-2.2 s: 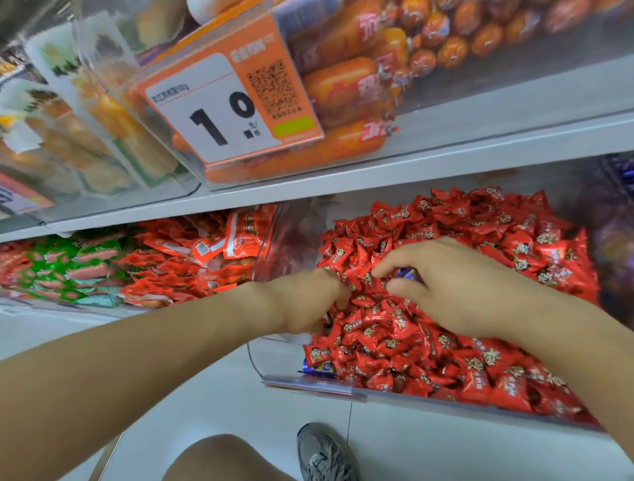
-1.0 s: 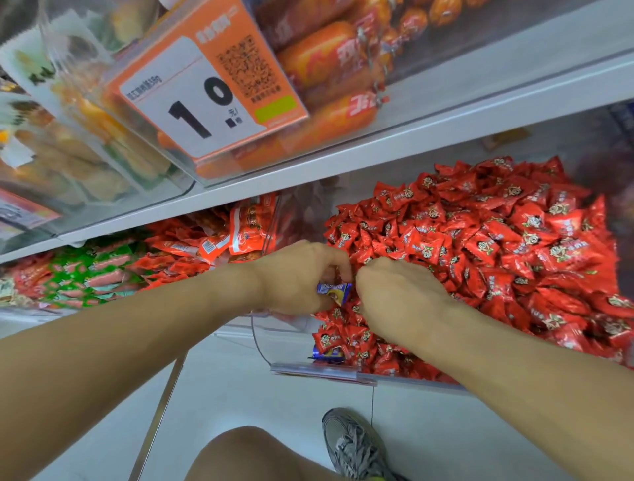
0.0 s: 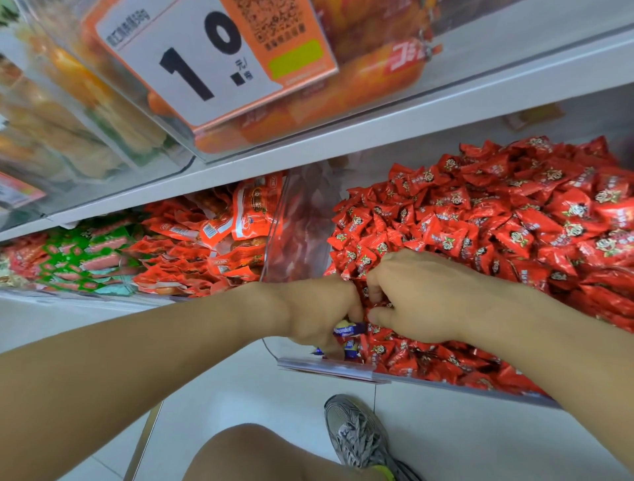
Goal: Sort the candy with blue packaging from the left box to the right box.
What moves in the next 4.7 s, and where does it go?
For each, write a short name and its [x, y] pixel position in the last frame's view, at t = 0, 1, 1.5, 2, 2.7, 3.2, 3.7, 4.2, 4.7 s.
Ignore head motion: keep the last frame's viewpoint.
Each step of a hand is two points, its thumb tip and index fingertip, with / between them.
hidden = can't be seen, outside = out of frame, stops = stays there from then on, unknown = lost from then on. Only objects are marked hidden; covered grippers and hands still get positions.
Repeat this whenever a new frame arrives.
blue wrapped candy: [345, 328] [374, 259] [379, 252] [362, 260] hidden hidden hidden hidden hidden
blue wrapped candy: [350, 348] [395, 293] [381, 296] [383, 290] hidden hidden hidden hidden hidden
blue wrapped candy: hidden [466, 221] [461, 247] [465, 230] hidden hidden hidden hidden hidden
left hand: [352, 333]/[357, 321] [392, 275]/[411, 253] [361, 233]/[385, 230] [395, 260]/[372, 257] outside [568, 273]/[537, 207] [398, 292]/[394, 258] [410, 293]/[407, 232] [378, 239]/[360, 192]
right hand: [364, 307]/[379, 308] [454, 233]/[471, 232] [456, 250]/[429, 262] [436, 233]/[423, 244] unknown

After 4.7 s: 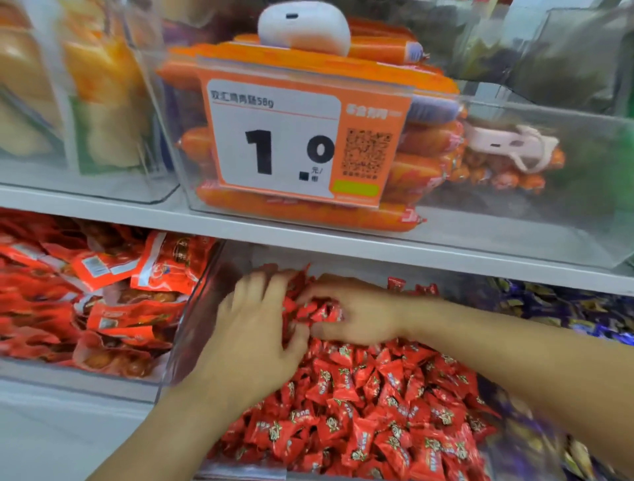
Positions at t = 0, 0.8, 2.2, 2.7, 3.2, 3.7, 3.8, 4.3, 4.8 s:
blue wrapped candy: hidden hidden [310, 293] [293, 333] [293, 331] [307, 349] [308, 345] [309, 340] [299, 339]
blue wrapped candy: hidden hidden [361, 308] [298, 366] hidden hidden hidden hidden hidden
left hand: [306, 322]/[295, 274] [320, 331]/[326, 306] [305, 278]/[298, 289] [301, 334]/[303, 344] [284, 320]/[297, 333] [324, 347]/[307, 349] [324, 343]/[306, 347] [323, 342]/[302, 347] [314, 342]/[293, 344]
right hand: [309, 332]/[294, 302] [381, 358]/[364, 348] [353, 322]/[354, 325] [290, 431]/[300, 318] [349, 334]/[333, 299] [355, 325]/[349, 308] [375, 318]/[365, 295] [374, 347]/[358, 317] [351, 367]/[337, 342]

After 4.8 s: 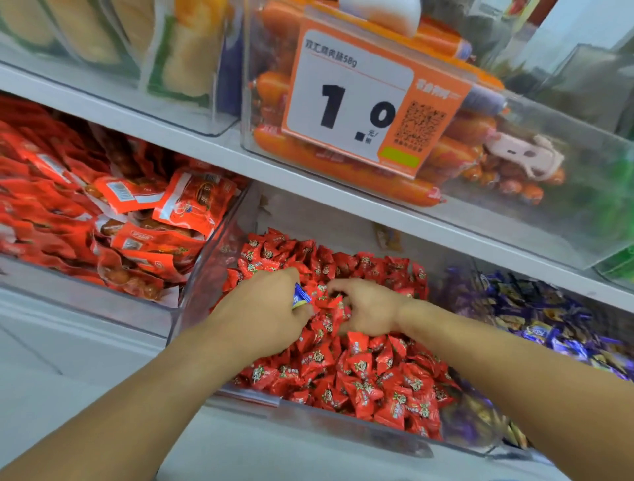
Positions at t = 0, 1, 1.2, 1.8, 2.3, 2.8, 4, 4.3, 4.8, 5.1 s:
blue wrapped candy: [300, 296] [318, 322] [327, 340] [482, 358] hidden hidden hidden hidden hidden hidden
blue wrapped candy: [354, 319] [370, 321] [381, 316] [524, 347] hidden hidden hidden hidden hidden hidden
blue wrapped candy: hidden hidden hidden hidden hidden hidden [377, 380] [377, 380] [384, 348] [367, 308]
left hand: [313, 301]/[294, 299] [337, 340]/[332, 318] [331, 343]/[316, 332] [506, 369]/[540, 356] [618, 374]/[598, 320] [375, 341]/[347, 332] [362, 388]/[355, 343] [349, 377]/[347, 347] [368, 336]/[362, 319] [382, 317]/[378, 305]
right hand: [336, 333]/[327, 309] [369, 338]/[354, 290] [378, 330]/[372, 324] [506, 326]/[486, 331] [620, 354]/[625, 324] [429, 348]/[419, 335] [399, 384]/[369, 343] [402, 384]/[382, 323] [380, 351]/[369, 334] [374, 322]/[376, 296]

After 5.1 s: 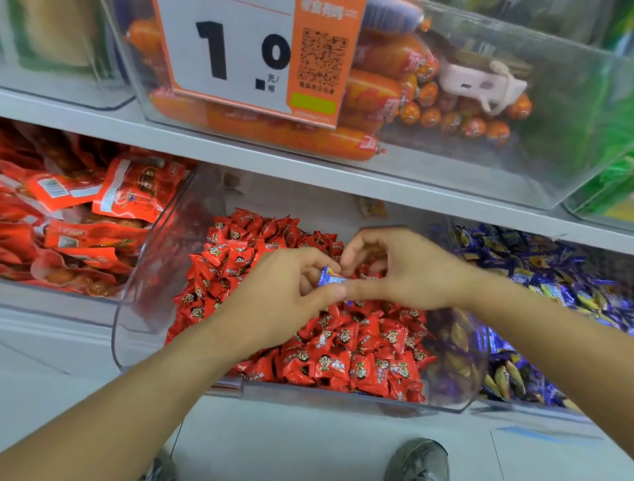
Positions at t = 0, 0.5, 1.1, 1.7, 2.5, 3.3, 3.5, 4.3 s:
blue wrapped candy: [331, 279] [304, 260] [289, 271] hidden hidden hidden hidden hidden
left hand: [347, 286]/[343, 274] [304, 252]/[311, 251] [281, 251]/[280, 262] [282, 277]/[252, 284] [281, 275]/[253, 278] [271, 277]/[231, 291] [270, 274]/[231, 287] [270, 271]/[233, 282]
right hand: [339, 292]/[342, 265] [303, 282]/[307, 289] [333, 237]/[316, 232] [289, 246]/[273, 224] [293, 258]/[280, 246] [274, 289]/[262, 251] [281, 273]/[269, 241] [271, 279]/[267, 263]

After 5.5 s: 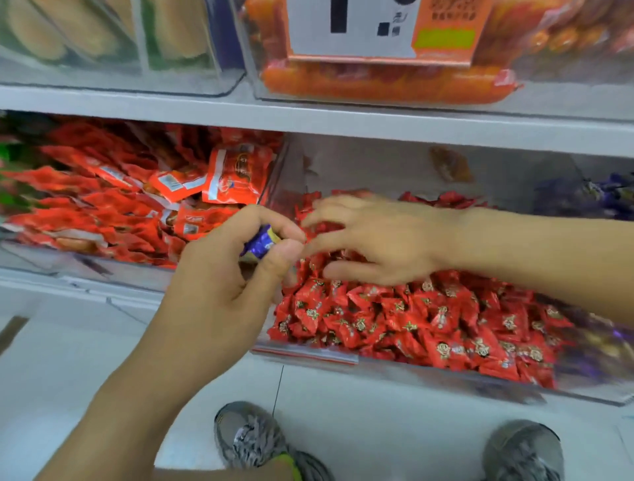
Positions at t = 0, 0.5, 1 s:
blue wrapped candy: [261, 243] [300, 245] [304, 237]
left hand: [299, 239]/[305, 243] [324, 247]/[338, 245] [318, 242]/[332, 237]

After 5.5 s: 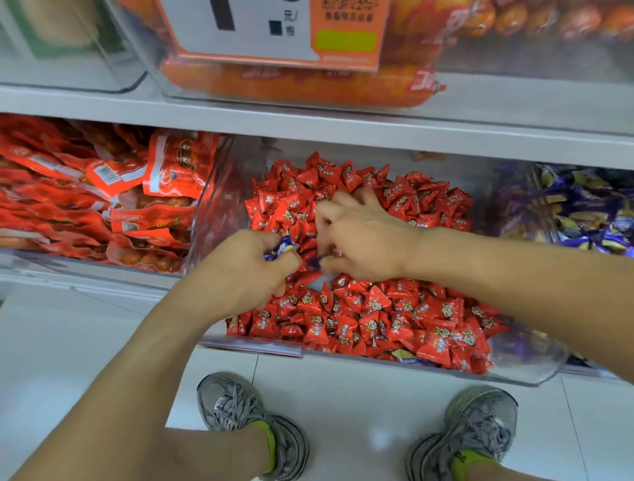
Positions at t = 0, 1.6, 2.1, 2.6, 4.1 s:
blue wrapped candy: [282, 248] [329, 258] [328, 271] [332, 281] [287, 223]
blue wrapped candy: [403, 355] [403, 355] [378, 351] [374, 354] [310, 278]
left hand: [298, 254]/[291, 271] [347, 264]/[329, 283] [346, 284]/[323, 296] [351, 300]/[328, 306] [316, 228]/[304, 255]

